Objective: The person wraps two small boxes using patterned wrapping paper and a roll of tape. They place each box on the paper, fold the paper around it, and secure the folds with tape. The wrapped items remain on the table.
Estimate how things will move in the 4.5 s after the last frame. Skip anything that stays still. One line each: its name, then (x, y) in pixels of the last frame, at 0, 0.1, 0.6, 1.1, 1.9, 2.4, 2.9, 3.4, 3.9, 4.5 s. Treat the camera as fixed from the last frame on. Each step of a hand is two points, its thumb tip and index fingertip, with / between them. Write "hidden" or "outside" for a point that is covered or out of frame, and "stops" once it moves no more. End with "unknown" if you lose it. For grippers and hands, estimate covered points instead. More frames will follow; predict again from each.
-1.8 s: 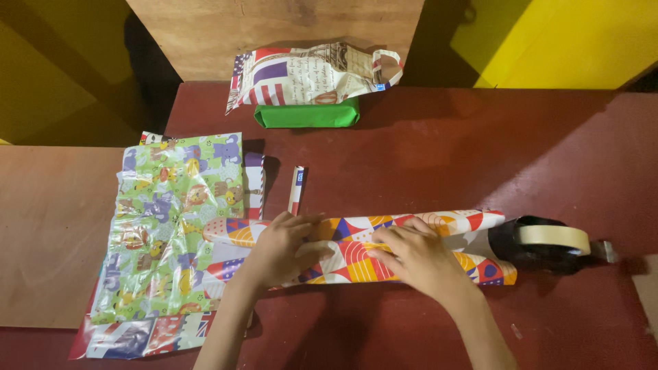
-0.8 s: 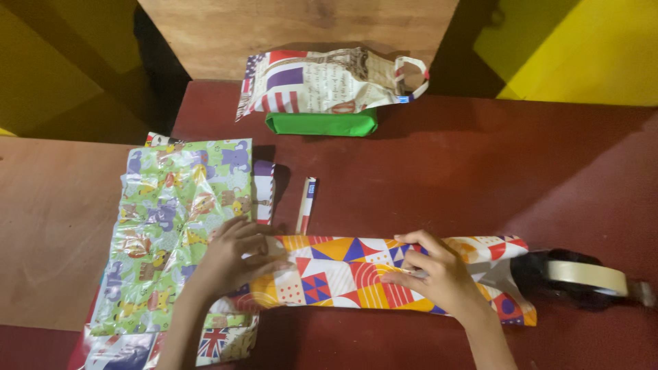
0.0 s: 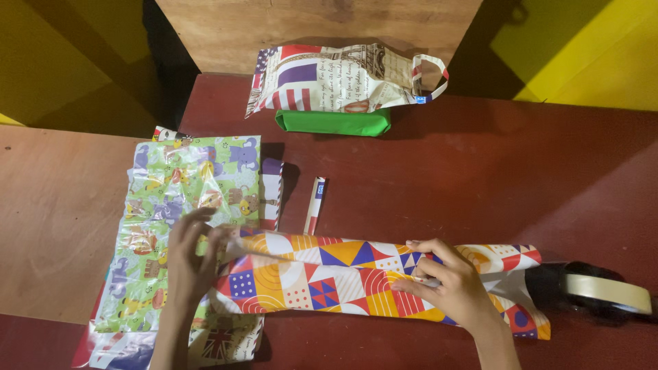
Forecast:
geometric patterned wrapping paper: (370, 280) (370, 280) (376, 279) (382, 325) (356, 316) (369, 337) (435, 308) (414, 282) (419, 290) (412, 274)
red and white iPhone box: hidden hidden hidden (373, 290) (368, 293) (366, 311) (364, 320) (363, 320) (369, 332) (363, 321)
left hand: (222, 233)/(216, 231) (199, 227)/(196, 226) (240, 247)/(195, 215) (306, 275)/(304, 252) (316, 359)/(294, 255) (318, 355)/(297, 257) (319, 353)/(295, 257) (314, 355)/(296, 255) (307, 307)/(293, 261) (258, 245)/(247, 219)
right hand: (396, 288)/(422, 283) (397, 287)/(421, 282) (400, 289)/(425, 278) (402, 319)/(412, 297) (394, 309)/(403, 281) (392, 336)/(398, 292) (312, 331)/(390, 292) outside/(363, 288) (327, 345)/(359, 283) (350, 350)/(333, 303)

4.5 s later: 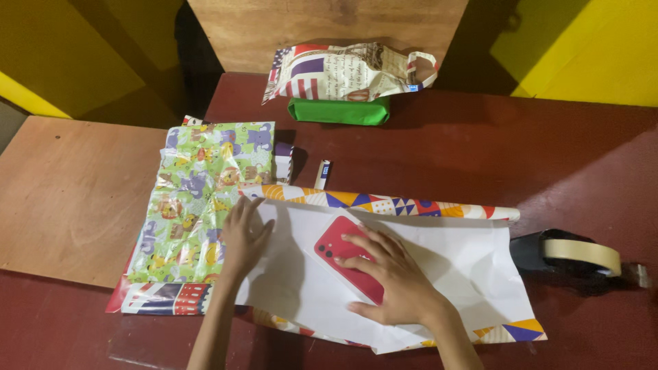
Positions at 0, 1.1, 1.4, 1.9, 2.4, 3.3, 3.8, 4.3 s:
geometric patterned wrapping paper: (411, 252) (409, 249) (416, 259) (423, 249) (428, 267) (353, 269) (366, 260) (407, 240)
red and white iPhone box: (360, 261) (361, 270) (362, 280) (378, 302) (378, 302) (378, 302) (378, 302) (394, 281)
left hand: (272, 224)/(263, 200) (259, 233)/(278, 189) (287, 257)/(300, 221) (338, 295)/(353, 261) (282, 288)/(303, 250) (231, 340)/(224, 286) (347, 298)/(359, 268) (385, 328)/(375, 273)
right hand: (352, 305)/(336, 261) (327, 265)/(330, 242) (337, 254)/(344, 239) (378, 242)/(385, 215) (358, 253)/(360, 229) (358, 245)/(358, 223) (375, 245)/(370, 220) (443, 267)/(443, 248)

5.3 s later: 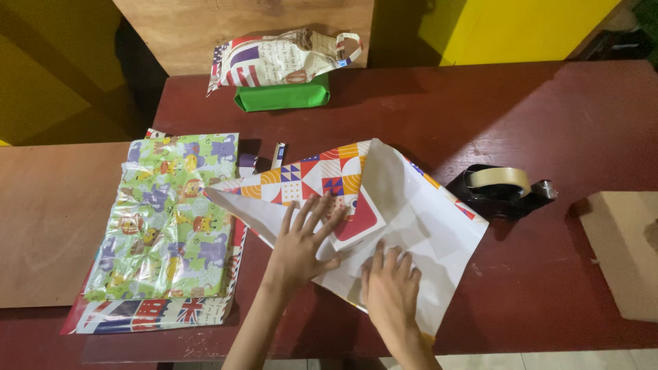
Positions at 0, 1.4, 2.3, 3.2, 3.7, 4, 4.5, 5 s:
geometric patterned wrapping paper: (386, 234) (344, 183) (339, 190) (336, 196) (336, 197) (337, 199) (337, 198) (345, 201)
red and white iPhone box: (355, 219) (325, 207) hidden hidden hidden hidden hidden hidden
left hand: (340, 258)/(342, 205) (317, 218)/(326, 208) (320, 199)/(310, 202) (300, 197)/(294, 195) (303, 195)/(299, 178) (301, 195)/(298, 184) (297, 192)/(295, 183) (303, 201)/(301, 187)
right hand: (365, 268)/(383, 242) (360, 215)/(336, 186) (352, 174)/(371, 178) (359, 193)/(381, 204) (364, 196)/(385, 205) (363, 192)/(384, 206) (400, 188)/(415, 212) (420, 222)/(428, 231)

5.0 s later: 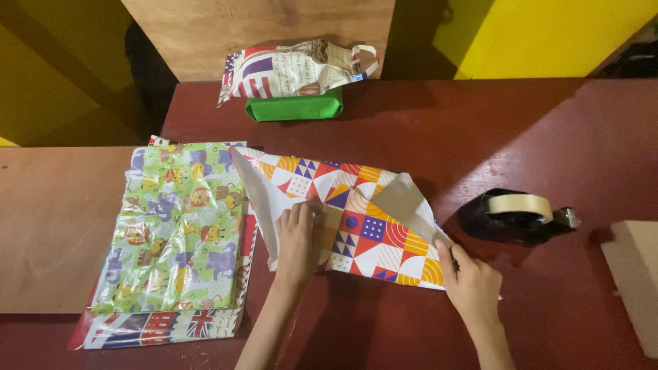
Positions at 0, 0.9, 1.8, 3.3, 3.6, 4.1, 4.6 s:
geometric patterned wrapping paper: (362, 222) (354, 228) (347, 221) (349, 211) stops
left hand: (318, 221)/(316, 206) (323, 218)/(315, 199) (317, 216)/(315, 201) (287, 256)/(285, 244) (314, 275)/(299, 251) (296, 271)/(306, 260) (284, 268)/(303, 260)
right hand: (439, 245)/(447, 255) (477, 293)/(484, 298) (352, 237)/(345, 204) (323, 228)/(325, 196) stops

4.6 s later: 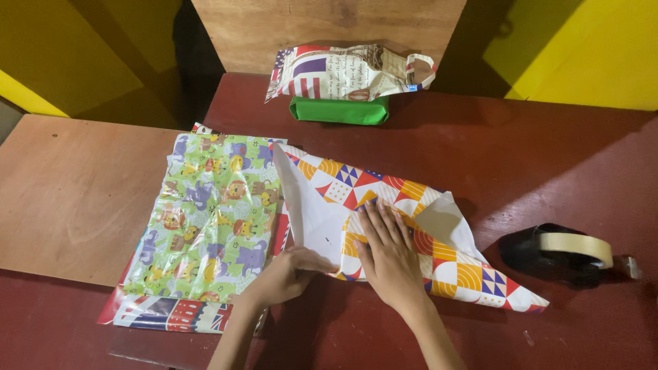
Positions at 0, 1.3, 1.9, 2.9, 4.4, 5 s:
left hand: (310, 275)/(331, 270) (331, 270)/(335, 262) (332, 265)/(336, 258) (336, 259)/(326, 244) (335, 231)/(358, 201) (350, 210)/(339, 179)

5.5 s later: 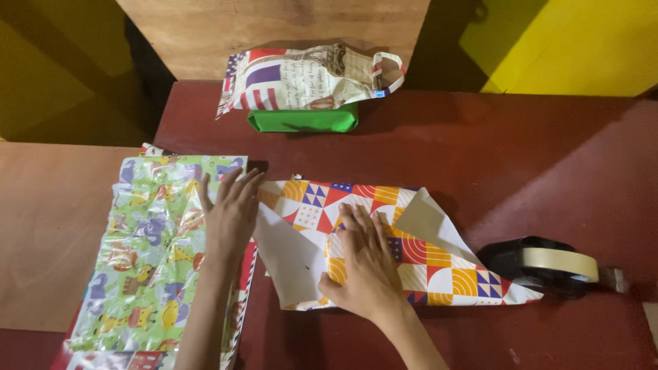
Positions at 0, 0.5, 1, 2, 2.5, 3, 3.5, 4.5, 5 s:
geometric patterned wrapping paper: (375, 247) (378, 250) (379, 248) (373, 244) (370, 263) (412, 272) (393, 240) (381, 211) (379, 214)
red and white iPhone box: hidden hidden hidden hidden (353, 230) (366, 255) (344, 245) (361, 236) (367, 234)
left hand: (255, 193)/(261, 172) (249, 185)/(257, 174) (247, 203)/(250, 174) (308, 228)/(308, 207) (309, 217)/(294, 195) (321, 257)/(312, 225) (329, 333)/(294, 250) (325, 295)/(330, 284) (349, 255)/(336, 246)
right hand: (324, 273)/(341, 228) (328, 277)/(340, 231) (328, 278)/(342, 231) (317, 266)/(338, 228) (370, 254)/(379, 233) (353, 303)/(382, 265) (352, 299)/(367, 249) (387, 284)/(386, 238) (395, 278)/(402, 274)

